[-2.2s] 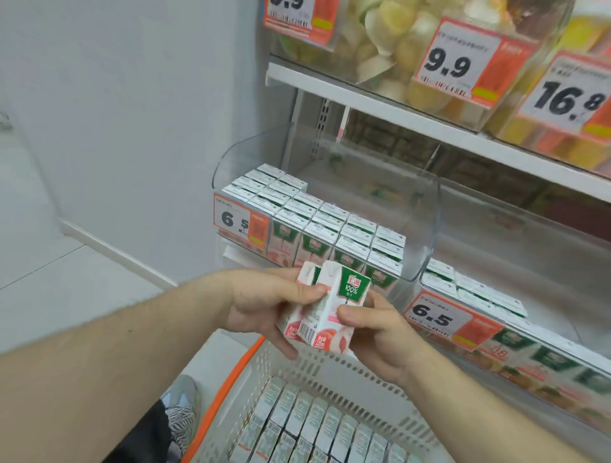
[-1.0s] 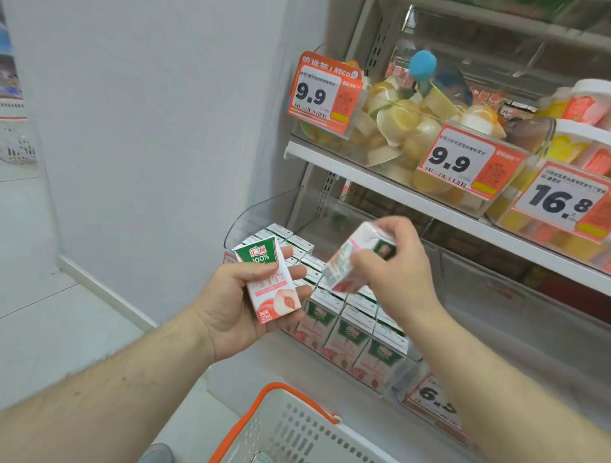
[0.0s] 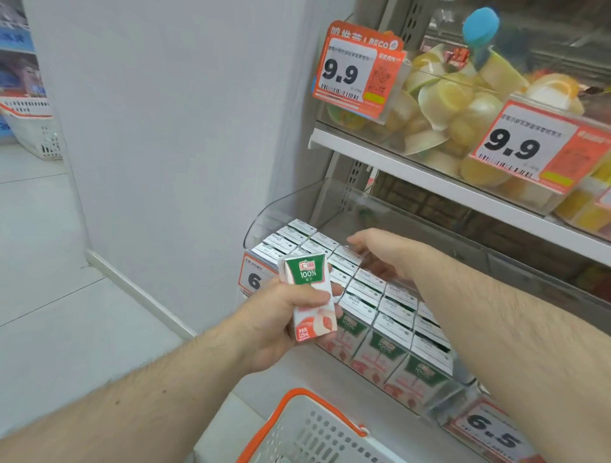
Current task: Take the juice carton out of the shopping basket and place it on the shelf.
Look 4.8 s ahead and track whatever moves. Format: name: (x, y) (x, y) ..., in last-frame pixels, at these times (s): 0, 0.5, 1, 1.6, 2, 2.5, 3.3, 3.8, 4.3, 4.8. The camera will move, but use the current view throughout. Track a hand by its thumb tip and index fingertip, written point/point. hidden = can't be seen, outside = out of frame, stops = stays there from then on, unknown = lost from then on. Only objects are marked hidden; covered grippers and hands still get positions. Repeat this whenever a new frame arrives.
peach juice carton: (310, 297) (354, 309) (395, 265) (376, 267) stops
left hand: (330, 302)/(337, 281) (365, 348)/(363, 278) (359, 324)/(349, 306) (359, 325)/(347, 305) (390, 376)/(381, 356) outside outside outside outside outside/(525, 455)
right hand: (347, 243)/(351, 258) (330, 329)/(331, 296) (387, 253)/(405, 246) (366, 271)/(370, 276) (395, 257)/(390, 260) outside outside outside outside outside

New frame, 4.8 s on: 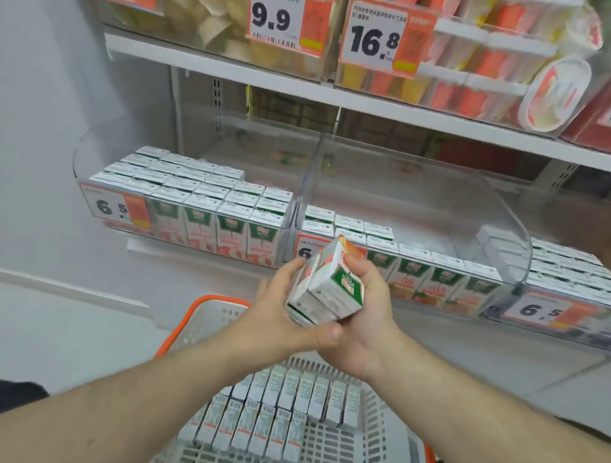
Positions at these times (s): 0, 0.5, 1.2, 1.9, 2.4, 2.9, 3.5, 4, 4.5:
apple juice carton: (338, 279) (324, 274) (365, 257) (409, 228) hidden hidden (407, 237) stops
apple juice carton: (317, 291) (299, 288) (332, 277) (336, 279) (346, 273) (436, 227) (476, 217) (445, 232) (443, 236)
apple juice carton: (300, 304) (292, 298) (309, 311) (316, 305) (327, 304) (359, 285) (347, 298) (342, 296) (344, 291)
left hand: (349, 336)/(313, 254) (341, 307)/(316, 240) (362, 292)/(342, 226) (346, 275)/(337, 224) (358, 275)/(352, 215) (380, 275)/(359, 199) (348, 277)/(364, 221) (343, 275)/(354, 219) (344, 271)/(356, 214)
right hand: (335, 255)/(297, 266) (331, 260)/(290, 268) (346, 260)/(358, 230) (391, 225)/(406, 221) (370, 261)/(351, 204) (439, 235)/(390, 197) (460, 208)/(478, 183) (429, 237)/(438, 223) (424, 223)/(427, 237)

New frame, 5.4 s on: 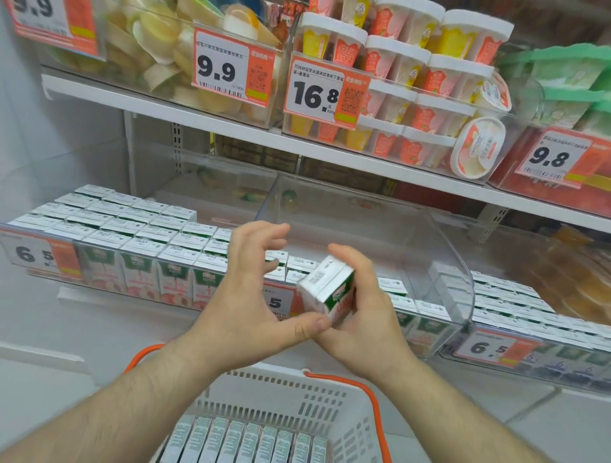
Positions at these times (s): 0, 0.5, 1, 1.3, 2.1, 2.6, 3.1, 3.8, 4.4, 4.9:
apple juice carton: (327, 289) (438, 252) hidden hidden hidden hidden hidden hidden (421, 293) (421, 293)
left hand: (325, 319)/(296, 228) (304, 338)/(312, 271) (303, 336)/(310, 269) (302, 336)/(310, 269) (303, 335)/(309, 267) (303, 335)/(309, 268) (299, 329)/(310, 266) (297, 333)/(312, 273) (257, 412)/(266, 406) (257, 420)/(262, 416)
right hand: (299, 316)/(327, 244) (424, 245)/(461, 218) (408, 269)/(418, 284) (394, 254)/(412, 272) (396, 247)/(409, 265) (381, 256)/(401, 272) (311, 223)/(322, 264) (270, 214)/(283, 245) (291, 431)/(298, 427) (268, 445)/(317, 433)

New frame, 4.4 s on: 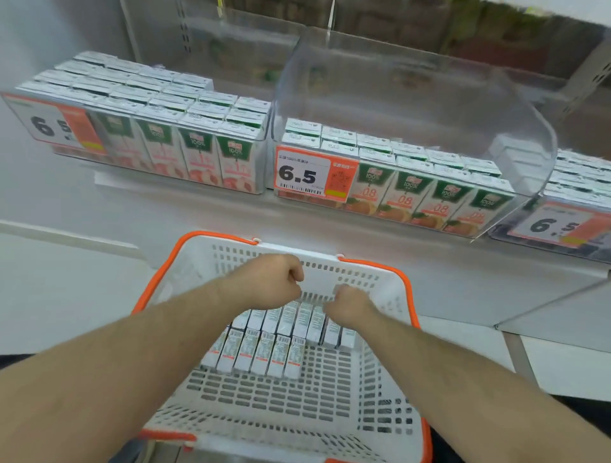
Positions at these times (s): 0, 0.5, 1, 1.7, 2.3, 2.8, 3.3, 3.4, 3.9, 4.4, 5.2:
peach juice carton: (316, 325) (316, 325) (321, 329) (340, 268) (302, 199) (330, 145) (286, 180) (281, 183) (192, 139) (224, 59) (207, 74)
peach juice carton: (332, 334) (332, 334) (337, 327) (335, 299) (283, 180) (237, 167) (255, 170) (251, 166) (204, 116) (139, 78) (128, 76)
peach juice carton: (348, 339) (348, 339) (351, 323) (337, 321) (260, 145) (251, 118) (227, 134) (224, 125) (166, 71) (86, 36) (76, 27)
left hand: (295, 283)/(303, 278) (294, 293)/(299, 291) (291, 303)/(297, 301) (318, 314)/(349, 216) (297, 231)/(281, 137) (247, 194)/(269, 175) (273, 200)/(247, 142) (268, 196)/(237, 117) (214, 148)/(179, 76) (162, 123)/(127, 62) (156, 119)/(115, 52)
right hand: (325, 304)/(332, 302) (305, 316)/(348, 310) (308, 343)/(342, 317) (319, 258)/(302, 274) (284, 229)/(281, 196) (338, 124)/(325, 156) (265, 175)/(279, 146) (258, 185)/(272, 151) (148, 109)/(189, 104) (214, 29)/(230, 38) outside/(204, 35)

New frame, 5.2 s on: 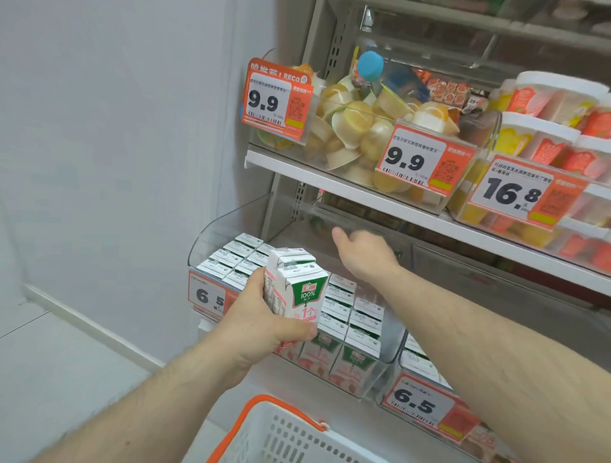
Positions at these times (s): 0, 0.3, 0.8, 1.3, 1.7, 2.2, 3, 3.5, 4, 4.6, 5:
peach juice carton: (302, 296) (312, 287) (369, 266) (372, 288) (370, 295) stops
peach juice carton: (284, 265) (289, 274) (276, 280) (281, 286) (294, 289) (298, 281) (260, 234) stops
left hand: (316, 338)/(297, 277) (331, 331)/(307, 278) (297, 279)/(291, 275) (302, 286)/(295, 276) (308, 304)/(306, 283) (301, 314)/(296, 279) (239, 288)/(232, 270) (242, 283)/(232, 271) (305, 402)/(303, 397) outside outside
right hand: (336, 225)/(341, 250) (294, 288)/(302, 254) (367, 247)/(381, 246) (363, 271)/(367, 281) (339, 251)/(357, 285) (295, 297)/(293, 266) (266, 241)/(267, 243) (259, 226)/(261, 243) (297, 337)/(296, 342) outside outside

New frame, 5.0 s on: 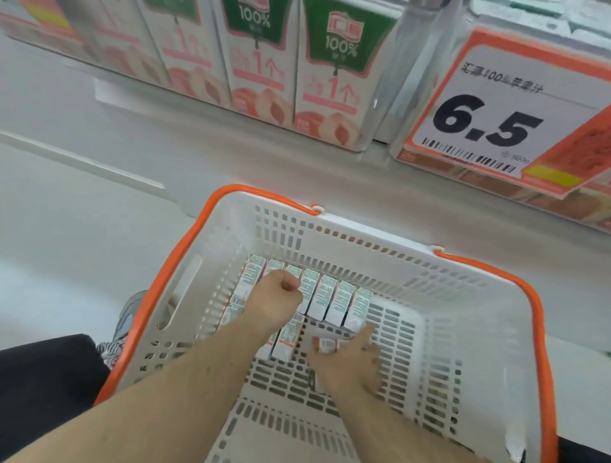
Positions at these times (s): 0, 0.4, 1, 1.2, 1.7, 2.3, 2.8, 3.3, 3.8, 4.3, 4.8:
apple juice carton: (320, 361) (355, 361) hidden hidden hidden outside outside hidden hidden hidden hidden
apple juice carton: (333, 347) (371, 393) hidden hidden hidden hidden hidden hidden hidden hidden hidden
apple juice carton: (347, 346) (382, 403) outside outside hidden hidden hidden hidden hidden outside (580, 1)
left hand: (292, 291)/(300, 283) (312, 313)/(331, 293) outside (546, 459)/outside unknown
right hand: (306, 343)/(375, 326) (341, 359)/(363, 343) unknown

